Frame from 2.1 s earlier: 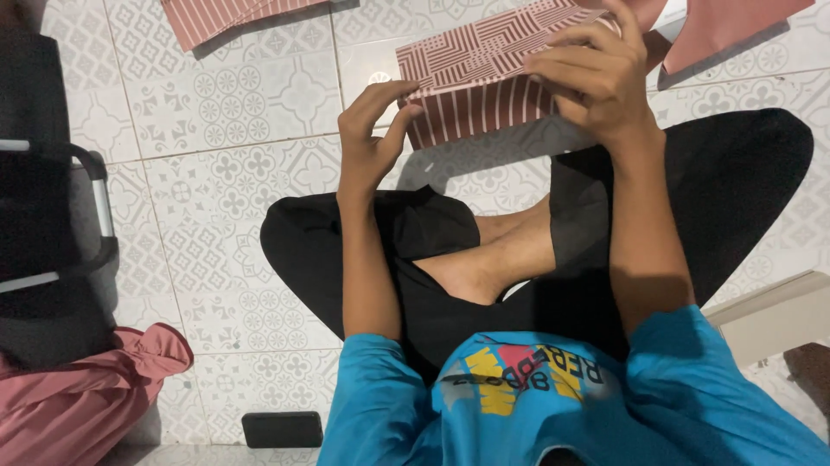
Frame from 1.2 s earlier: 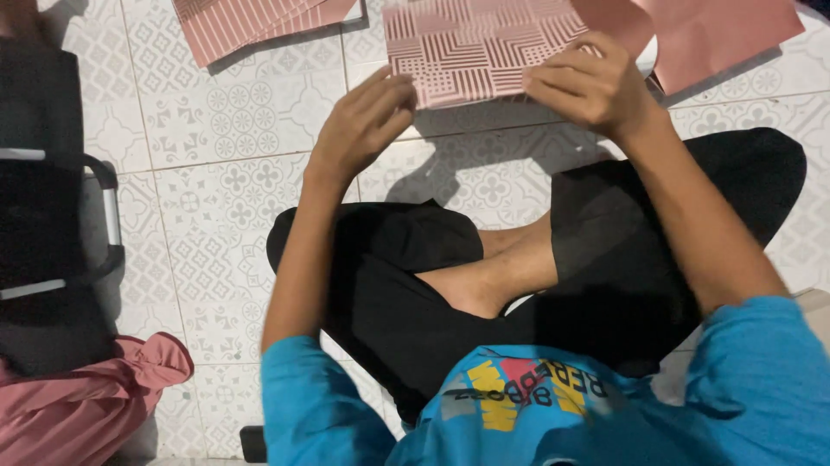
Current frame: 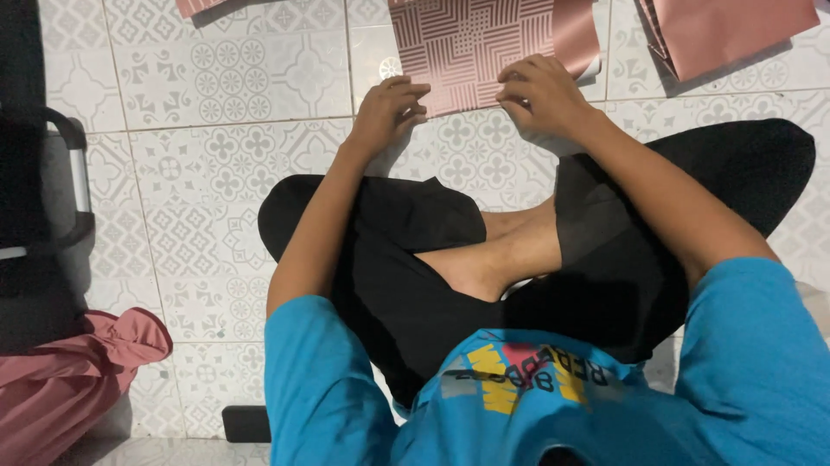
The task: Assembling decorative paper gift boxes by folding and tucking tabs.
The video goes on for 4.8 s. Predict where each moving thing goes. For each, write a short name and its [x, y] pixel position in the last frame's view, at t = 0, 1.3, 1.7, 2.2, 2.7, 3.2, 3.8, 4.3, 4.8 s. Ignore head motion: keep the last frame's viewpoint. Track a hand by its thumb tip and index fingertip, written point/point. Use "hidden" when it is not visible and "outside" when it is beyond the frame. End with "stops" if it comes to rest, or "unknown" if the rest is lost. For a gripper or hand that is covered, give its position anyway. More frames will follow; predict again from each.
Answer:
pink patterned paper gift bag: [486, 45] [488, 42] [490, 44] [482, 35] [486, 36] [481, 37] [486, 55] [480, 67] [470, 64]
left hand: [424, 121]/[419, 116] [431, 124]/[428, 107] [430, 123]/[429, 107] [464, 101]/[449, 93] [464, 105]/[444, 62] [465, 104]/[445, 60] [477, 140]/[442, 92] [470, 154]/[461, 124] [441, 136]/[445, 113]
right hand: [508, 103]/[502, 99] [473, 110]/[435, 116] [524, 98]/[489, 104] [516, 105]/[489, 109] [524, 102]/[516, 103] [597, 104]/[568, 113] [519, 118]/[511, 107] [492, 46]/[494, 12] outside

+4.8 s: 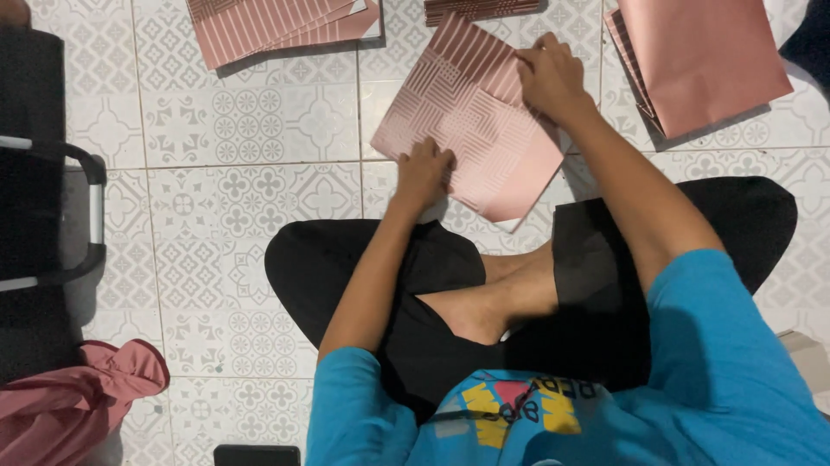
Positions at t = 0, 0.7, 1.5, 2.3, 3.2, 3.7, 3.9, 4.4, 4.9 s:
pink patterned paper gift bag: [473, 119] [479, 101] [493, 88] [456, 107] [449, 108] stops
left hand: [444, 183]/[449, 163] [435, 142]/[424, 111] [435, 117]/[431, 109] [389, 121]/[394, 110] [469, 129]/[429, 93] [509, 132]/[497, 94] stops
right hand: [521, 64]/[519, 53] [553, 71]/[548, 72] [591, 53]/[586, 51] [534, 95]/[536, 96] [505, 139]/[522, 107] [513, 135]/[525, 105] [512, 113]/[523, 84] [512, 63]/[520, 29] [523, 85]/[521, 35]

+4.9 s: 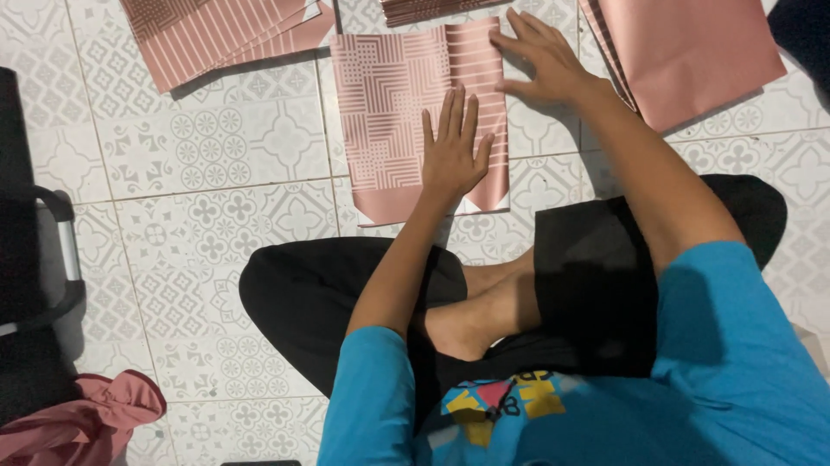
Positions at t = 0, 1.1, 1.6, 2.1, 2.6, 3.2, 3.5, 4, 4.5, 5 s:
pink patterned paper gift bag: [420, 123] [421, 126] [422, 121] [425, 101] [456, 106] [454, 104] [450, 99] [450, 108] [458, 109] [460, 102]
left hand: [490, 137]/[472, 96] [491, 141]/[474, 100] [375, 142]/[345, 121] [343, 138]/[356, 125] [400, 141]/[401, 120] [393, 134]/[371, 106] [394, 134]/[384, 120] [411, 138]/[388, 122] [417, 138]/[391, 123] [407, 129]/[398, 117]
right hand: [498, 89]/[493, 35] [514, 219]/[498, 132] [506, 127]/[512, 98] [524, 102]/[515, 91] [521, 103]/[509, 91] [509, 101]/[528, 71] [512, 97]/[515, 82] [498, 111]/[510, 83] [496, 122]/[504, 92] [509, 107]/[524, 84]

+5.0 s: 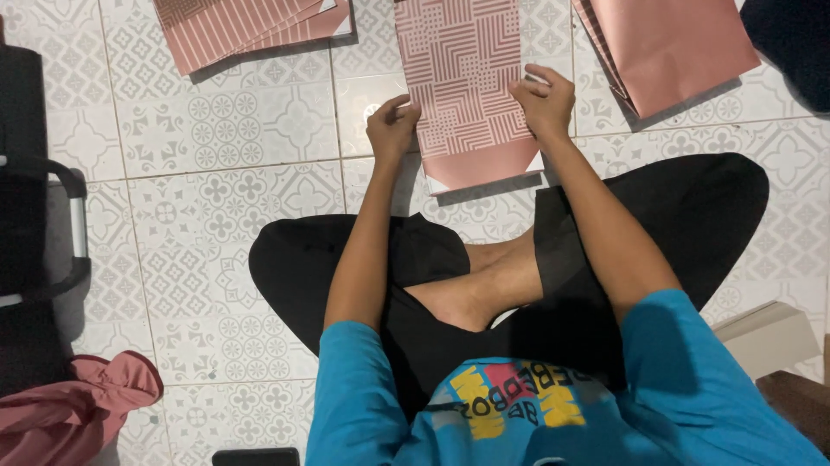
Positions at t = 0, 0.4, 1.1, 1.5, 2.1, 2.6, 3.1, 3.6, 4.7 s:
pink patterned paper gift bag: [467, 84] [465, 90] [464, 101] [468, 105] [470, 100] [473, 102] [479, 114] [479, 113] [467, 113]
left hand: [417, 108]/[409, 98] [423, 112]/[416, 114] [435, 126]/[432, 127] [455, 173]/[440, 114] [451, 191]/[440, 124] [455, 179]/[451, 152] [467, 192]/[456, 183] [469, 192]/[454, 161] [446, 179]/[430, 136]
right hand: [512, 89]/[526, 70] [507, 97]/[506, 94] [494, 118]/[490, 114] [493, 158]/[491, 112] [503, 186]/[497, 115] [503, 188]/[501, 124] [474, 172]/[449, 142] [463, 140]/[442, 107] [495, 138]/[484, 115]

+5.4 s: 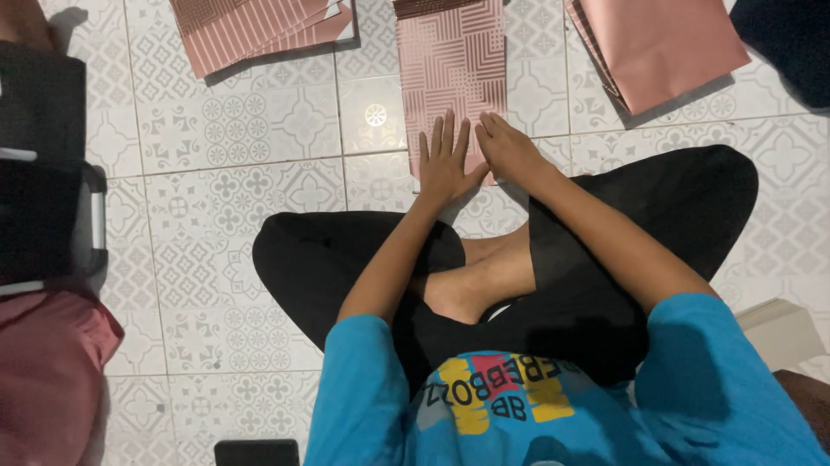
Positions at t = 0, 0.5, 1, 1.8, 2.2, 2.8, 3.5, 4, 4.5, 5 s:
pink patterned paper gift bag: [453, 97] [450, 99] [447, 99] [453, 90] [455, 71] [458, 33] [495, 51] [486, 58] [469, 82] [467, 78]
left hand: [488, 165]/[465, 123] [491, 174]/[463, 122] [485, 171]/[457, 118] [437, 136]/[399, 97] [348, 1]/outside [501, 154]/[477, 42] [452, 123]/[452, 121] [430, 130]/[440, 117] [423, 118]/[421, 110] [449, 127]/[445, 106]
right hand: [494, 164]/[475, 123] [478, 123]/[467, 81] [470, 60]/[461, 19] [488, 110]/[500, 78] [513, 116]/[503, 94] [515, 144]/[517, 114] [545, 117]/[500, 86] [520, 142]/[487, 133] [527, 127]/[516, 95] [528, 114]/[490, 64]

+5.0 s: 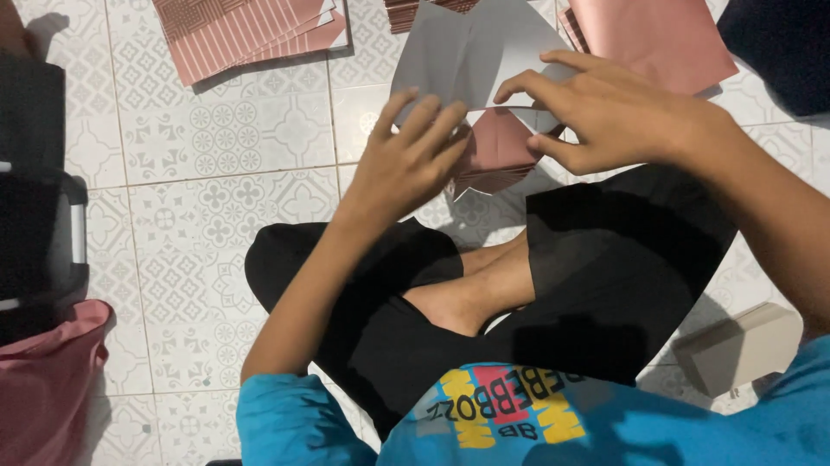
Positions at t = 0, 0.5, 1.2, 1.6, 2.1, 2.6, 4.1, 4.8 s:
pink patterned paper gift bag: [485, 101] [480, 100] [470, 100] [469, 99] [466, 96] [470, 92] [469, 90] [486, 77]
left hand: [466, 148]/[463, 128] [470, 172]/[468, 139] [460, 162]/[450, 126] [452, 165]/[453, 135] [473, 159]/[473, 137] [479, 163]/[480, 150] [484, 174]/[471, 138] [439, 128]/[443, 119]
right hand: [544, 136]/[507, 88] [532, 133]/[527, 107] [505, 155]/[506, 116] [507, 150]/[517, 124] [489, 156]/[486, 133] [492, 162]/[484, 155] [487, 159]/[490, 156] [473, 163]/[478, 133]

